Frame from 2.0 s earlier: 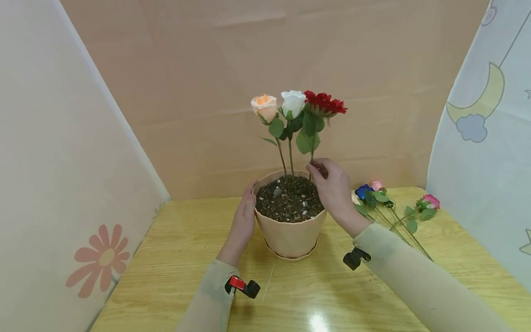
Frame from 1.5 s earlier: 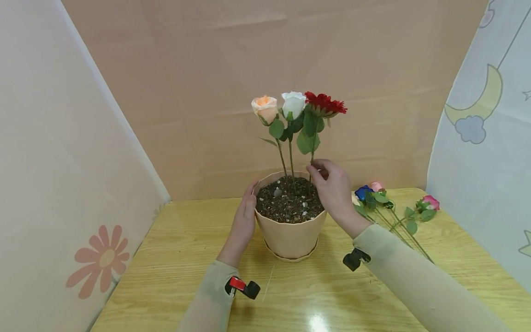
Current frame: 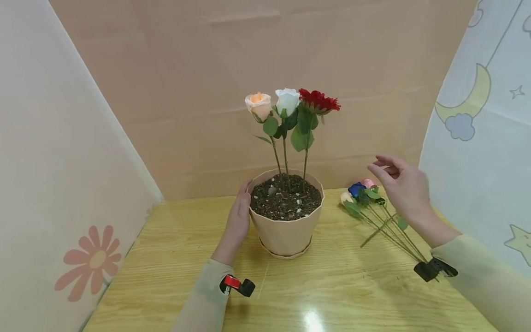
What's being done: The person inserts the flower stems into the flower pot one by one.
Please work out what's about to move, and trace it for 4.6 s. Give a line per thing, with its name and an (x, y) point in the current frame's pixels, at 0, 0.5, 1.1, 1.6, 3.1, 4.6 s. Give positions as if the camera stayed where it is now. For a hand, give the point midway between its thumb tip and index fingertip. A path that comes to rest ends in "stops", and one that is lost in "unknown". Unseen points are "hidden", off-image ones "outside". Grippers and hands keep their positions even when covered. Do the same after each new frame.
peach rose with stem: (363, 214) (363, 214) (363, 214) (363, 214) (363, 214) (375, 150)
right hand: (379, 162) (392, 171) (398, 188) (403, 203) (394, 242) (381, 190)

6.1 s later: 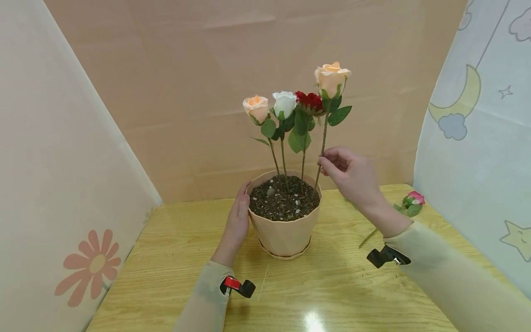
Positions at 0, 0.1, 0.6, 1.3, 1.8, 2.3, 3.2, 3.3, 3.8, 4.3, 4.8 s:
peach rose with stem: (327, 115) (322, 121) (316, 133) (320, 138) (321, 137) (323, 138) (324, 140) (323, 141) (327, 140) (331, 140) (332, 141)
right hand: (325, 161) (322, 163) (318, 169) (318, 173) (318, 174) (319, 174) (320, 179) (320, 180) (320, 180) (321, 178) (326, 175)

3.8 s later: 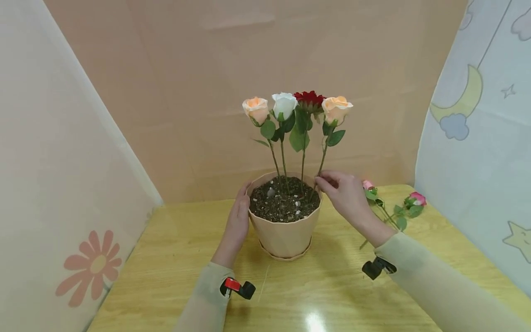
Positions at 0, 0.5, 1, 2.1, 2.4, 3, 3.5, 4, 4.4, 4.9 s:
right hand: (320, 181) (321, 179) (326, 176) (392, 189) (392, 205) (393, 224) (397, 232) (400, 230) (395, 230) (383, 218)

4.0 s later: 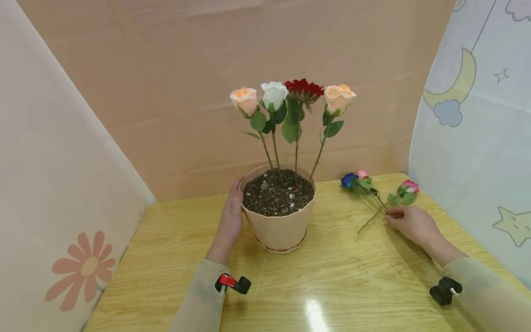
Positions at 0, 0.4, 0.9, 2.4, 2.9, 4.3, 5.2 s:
magenta rose with stem: (392, 200) (391, 201) (390, 200) (384, 163) (381, 145) (334, 97) (267, 125)
right hand: (395, 219) (390, 218) (377, 207) (385, 185) (382, 175) (329, 146) (273, 157)

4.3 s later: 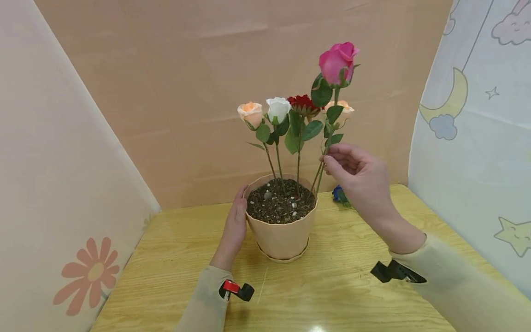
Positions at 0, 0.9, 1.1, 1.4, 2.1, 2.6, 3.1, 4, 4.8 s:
magenta rose with stem: (334, 113) (271, 137) (269, 138) (266, 145) (260, 150) stops
right hand: (330, 157) (276, 167) (275, 169) (273, 173) (270, 179) (269, 178) (269, 178) (271, 177) (323, 182)

